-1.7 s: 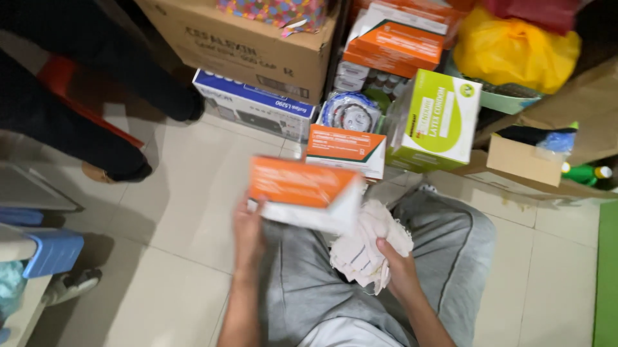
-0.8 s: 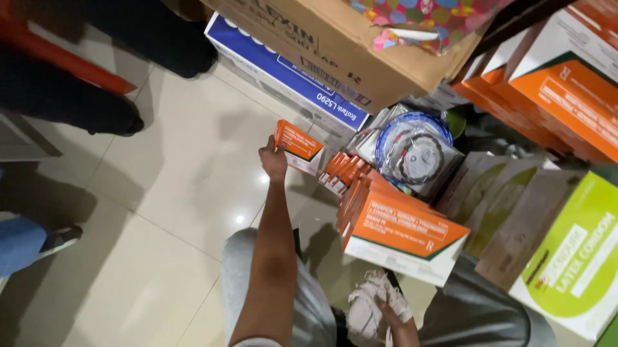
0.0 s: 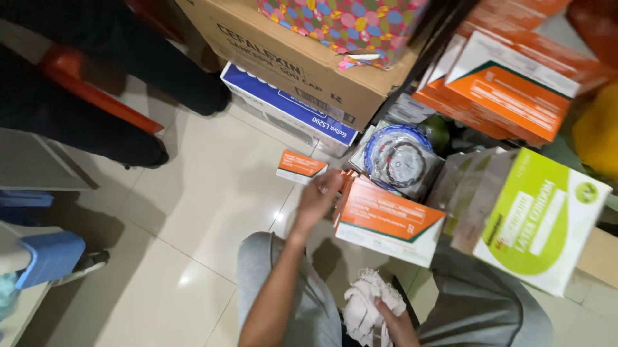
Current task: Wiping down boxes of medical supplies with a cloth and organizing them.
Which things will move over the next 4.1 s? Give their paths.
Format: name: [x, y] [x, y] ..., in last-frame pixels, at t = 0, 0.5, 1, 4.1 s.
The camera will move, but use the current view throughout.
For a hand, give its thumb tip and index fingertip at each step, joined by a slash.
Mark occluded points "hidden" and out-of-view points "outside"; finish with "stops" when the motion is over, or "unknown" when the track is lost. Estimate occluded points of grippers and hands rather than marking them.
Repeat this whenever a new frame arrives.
white cloth: [371, 305] [406, 298] [395, 300] [355, 334]
orange and white medicine box: [390, 222] [383, 225] [381, 226] [299, 170]
left hand: [338, 180]/[338, 176] [353, 215]/[346, 200] [359, 215]/[340, 200] [305, 169]/[313, 164]
right hand: [378, 302]/[381, 294] [417, 296]/[428, 264] [396, 281]/[399, 266] [380, 325]/[382, 318]

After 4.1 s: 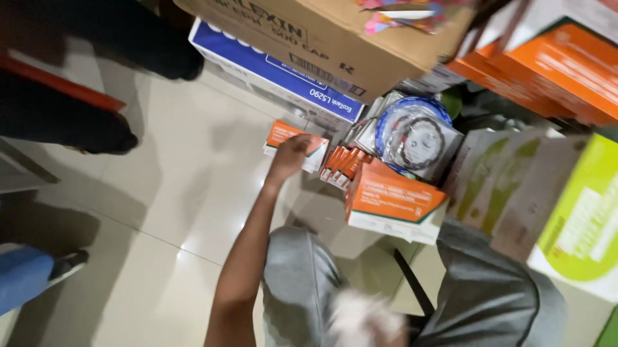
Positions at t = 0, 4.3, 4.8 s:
left hand: [304, 145]/[312, 138] outside outside

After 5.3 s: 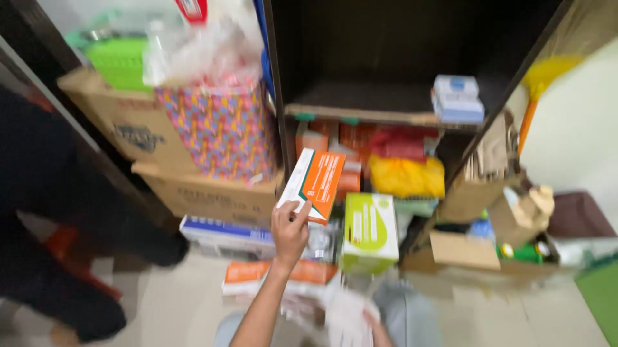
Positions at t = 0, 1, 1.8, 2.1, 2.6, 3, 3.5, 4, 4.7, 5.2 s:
white cloth: [348, 314] [353, 320] [333, 317] [341, 334] [346, 333] [352, 296] [350, 297] [355, 334] [331, 342] [332, 318]
orange and white medicine box: [313, 185] [319, 300] [349, 301] [328, 305] [319, 310] [338, 333] outside [323, 316] [313, 327] [321, 331]
left hand: [304, 217]/[310, 203] [284, 297]/[310, 289] [298, 298]/[321, 297] [294, 300]/[321, 297] [289, 302]/[309, 294] [308, 307]/[327, 307] [319, 325]/[336, 324] [314, 317]/[301, 306] [284, 315]/[314, 297] [282, 312]/[309, 301]
right hand: [368, 315]/[358, 309] outside/[341, 321] outside/[312, 313] outside/[321, 329] outside/[332, 325] [331, 329]/[335, 291] [327, 322]/[332, 287] outside/[350, 333] outside/[317, 342] outside/[324, 312]

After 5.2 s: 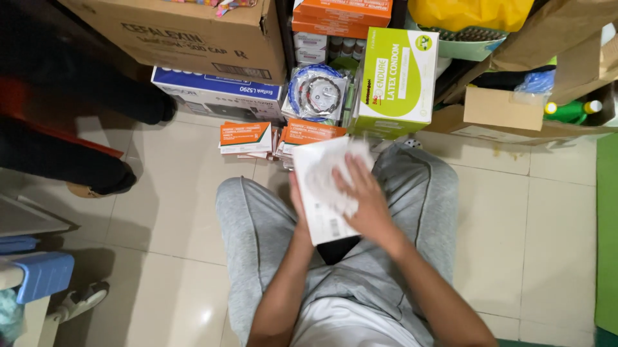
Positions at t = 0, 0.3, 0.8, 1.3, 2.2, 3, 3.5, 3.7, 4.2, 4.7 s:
white cloth: [340, 178] [312, 203] [314, 204] [340, 194] [351, 209] [346, 161] [376, 220] [374, 206] [314, 187] [326, 188]
orange and white medicine box: [326, 190] [340, 181] [342, 160] [314, 156] [317, 178] [338, 208] [341, 182] [344, 181] [326, 194] [331, 187]
left hand: [281, 173]/[313, 159] [282, 175]/[312, 153] [287, 166]/[312, 147] [293, 167]/[314, 151] [275, 169]/[290, 152] [300, 183]/[314, 172] [313, 173]/[301, 154] [331, 181]/[320, 154] [315, 188]/[307, 177] [296, 186]/[308, 188]
right hand: [338, 212]/[331, 174] [317, 236]/[298, 203] [320, 230]/[299, 201] [334, 228]/[329, 188] [343, 241]/[331, 214] [321, 192]/[319, 157] [366, 198]/[373, 190] [357, 219]/[370, 194] [311, 219]/[297, 184] [319, 224]/[303, 190]

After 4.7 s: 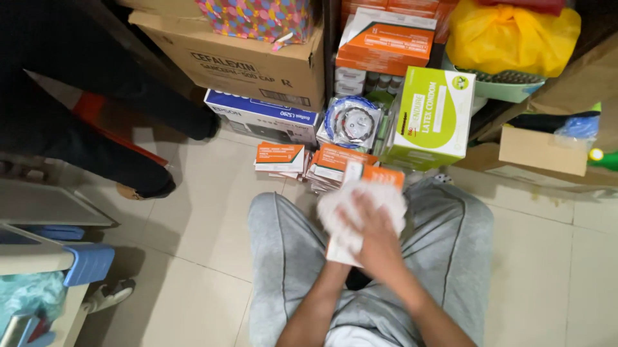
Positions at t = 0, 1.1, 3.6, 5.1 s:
white cloth: [360, 210] [399, 233] [424, 203] [397, 159]
orange and white medicine box: [363, 212] [277, 161] [284, 148] [284, 148]
orange and white medicine box: hidden hidden [440, 119] [387, 210]
left hand: [329, 207]/[341, 210] [272, 172]/[273, 170] [403, 144]/[428, 127] [350, 188]/[372, 190]
right hand: [350, 245]/[338, 210] [405, 228]/[401, 227] [470, 184]/[455, 176] [368, 191]/[367, 157]

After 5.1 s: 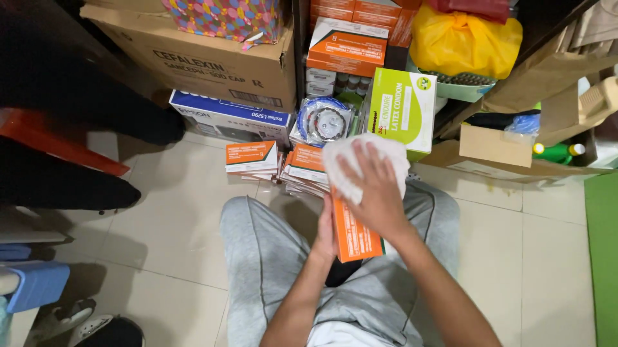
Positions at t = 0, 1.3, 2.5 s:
white cloth: [365, 166] [360, 193] [363, 186]
orange and white medicine box: [357, 214] [343, 219] [352, 232]
left hand: [321, 194]/[343, 195] [316, 204]/[336, 204] [316, 225]/[335, 220]
right hand: [338, 198]/[336, 164] [331, 223]/[334, 190] [338, 210]/[334, 176]

